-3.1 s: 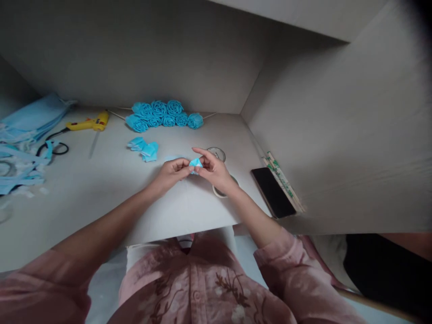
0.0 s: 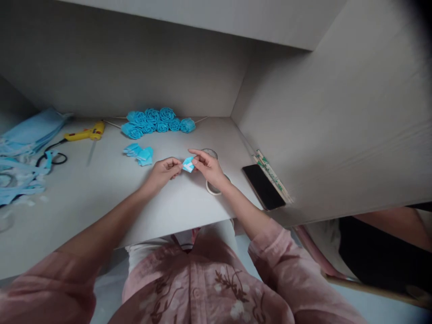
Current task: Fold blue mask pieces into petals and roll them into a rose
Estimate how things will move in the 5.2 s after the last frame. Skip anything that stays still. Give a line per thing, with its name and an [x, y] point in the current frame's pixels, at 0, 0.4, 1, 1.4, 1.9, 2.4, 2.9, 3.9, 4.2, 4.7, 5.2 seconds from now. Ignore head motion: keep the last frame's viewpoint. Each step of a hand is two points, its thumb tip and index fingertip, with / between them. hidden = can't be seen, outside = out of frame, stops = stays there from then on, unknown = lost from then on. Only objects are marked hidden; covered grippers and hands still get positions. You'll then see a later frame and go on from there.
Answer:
small folded blue mask petal: [188, 165] [191, 169] [190, 168] [185, 151] [145, 151] hidden hidden hidden hidden hidden hidden
pale blue rectangular mask piece: [169, 163] [169, 163] [169, 163] [169, 163] [169, 163] [169, 163] [169, 163] [172, 163] [182, 161] [178, 157] [176, 155]
pile of folded blue petals: [139, 154] [139, 154] [139, 154] [139, 154] [139, 154] [142, 154] [148, 150] [138, 149] stops
left hand: [184, 166]/[180, 169] [187, 170]/[183, 171] [185, 167]/[182, 171] [129, 126]/[132, 127] [116, 147]/[120, 149] [148, 161]/[150, 158] [150, 158]/[153, 156] [174, 153]/[174, 146] [183, 157]/[178, 157] [172, 152]/[169, 140] [173, 154]/[172, 143]
right hand: [192, 160]/[187, 151] [190, 163]/[186, 151] [190, 166]/[188, 162] [186, 155]/[188, 156] [150, 148]/[146, 148] [148, 143]/[144, 141] [182, 153]/[177, 150] [181, 158]/[177, 156] [186, 155]/[183, 147] [185, 158]/[183, 141] [190, 151]/[186, 140]

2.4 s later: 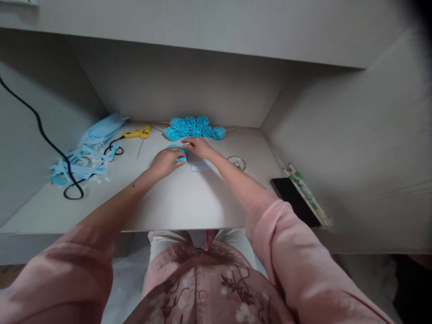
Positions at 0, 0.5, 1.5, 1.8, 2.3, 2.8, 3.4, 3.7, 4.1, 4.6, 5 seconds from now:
pale blue rectangular mask piece: [200, 167] [200, 167] [204, 166] [213, 165] [210, 161] [208, 159] [208, 160] [209, 159] [211, 161] [213, 155] [211, 156]
left hand: [183, 161]/[184, 159] [184, 159]/[186, 158] [209, 157]/[207, 150] [216, 161]/[210, 161] [207, 155]/[204, 145] [207, 157]/[205, 147] [209, 157]/[206, 146] [215, 163]/[209, 145] [214, 166]/[208, 143] [214, 159]/[217, 161] [210, 156]/[211, 159]
right hand: [185, 145]/[181, 143] [214, 157]/[209, 154] [212, 162]/[209, 160] [218, 160]/[216, 152] [217, 162]/[216, 147] [222, 157]/[219, 146] [218, 159]/[219, 162] [218, 159]/[220, 163] [214, 164]/[214, 149] [217, 158]/[218, 144] [226, 161]/[220, 142]

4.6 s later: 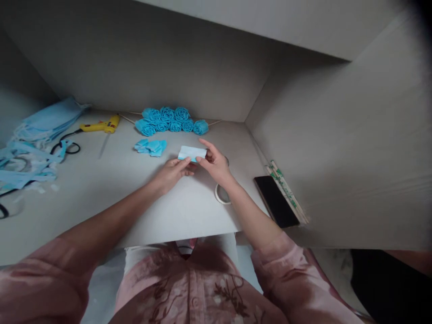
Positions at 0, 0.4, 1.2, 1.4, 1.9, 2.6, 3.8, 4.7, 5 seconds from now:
pale blue rectangular mask piece: [192, 154] [189, 154] [195, 165] [198, 162] [198, 161] [193, 160] [187, 155] [191, 157] [192, 156]
left hand: [192, 159]/[196, 161] [188, 155]/[189, 158] [196, 166]/[192, 174] [195, 163]/[193, 172] [195, 164]/[194, 172] [195, 164]/[191, 171] [187, 155]/[184, 162] [190, 158]/[186, 165] [189, 156]/[189, 163]
right hand: [196, 157]/[198, 141] [207, 160]/[199, 139] [196, 160]/[193, 149] [197, 159]/[196, 147] [198, 157]/[197, 146] [196, 157]/[192, 148] [196, 158]/[195, 143] [192, 165]/[192, 146] [193, 164]/[192, 145]

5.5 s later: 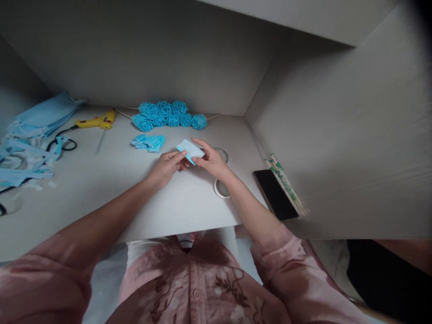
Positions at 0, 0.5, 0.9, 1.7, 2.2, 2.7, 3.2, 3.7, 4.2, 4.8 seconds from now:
pale blue rectangular mask piece: [190, 151] [190, 150] [190, 151] [186, 148] [186, 153] [186, 149] [189, 150] [189, 148] [192, 150] [194, 162]
left hand: [189, 152]/[188, 159] [189, 154]/[187, 161] [189, 154]/[188, 161] [185, 149]/[183, 155] [189, 154]/[188, 160] [190, 153]/[191, 160] [191, 154]/[191, 162] [189, 154]/[186, 160] [190, 153]/[191, 160] [194, 159]/[189, 170]
right hand: [191, 158]/[190, 139] [191, 159]/[190, 140] [191, 159]/[190, 140] [200, 154]/[196, 132] [190, 161]/[188, 162] [194, 152]/[195, 154] [195, 153]/[195, 142] [192, 157]/[190, 144] [191, 156]/[191, 150] [194, 154]/[193, 152]

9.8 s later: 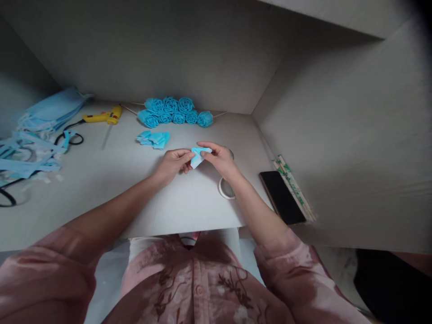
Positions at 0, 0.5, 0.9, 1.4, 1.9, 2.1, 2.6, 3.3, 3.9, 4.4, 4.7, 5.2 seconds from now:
right hand: [201, 153]/[196, 145] [199, 155]/[194, 147] [197, 156]/[192, 147] [200, 154]/[198, 139] [198, 153]/[195, 142] [202, 147]/[201, 138] [198, 156]/[195, 141] [197, 157]/[194, 142] [233, 145]/[229, 138] [230, 162]/[228, 158] [221, 158]/[216, 150] [207, 163]/[198, 162]

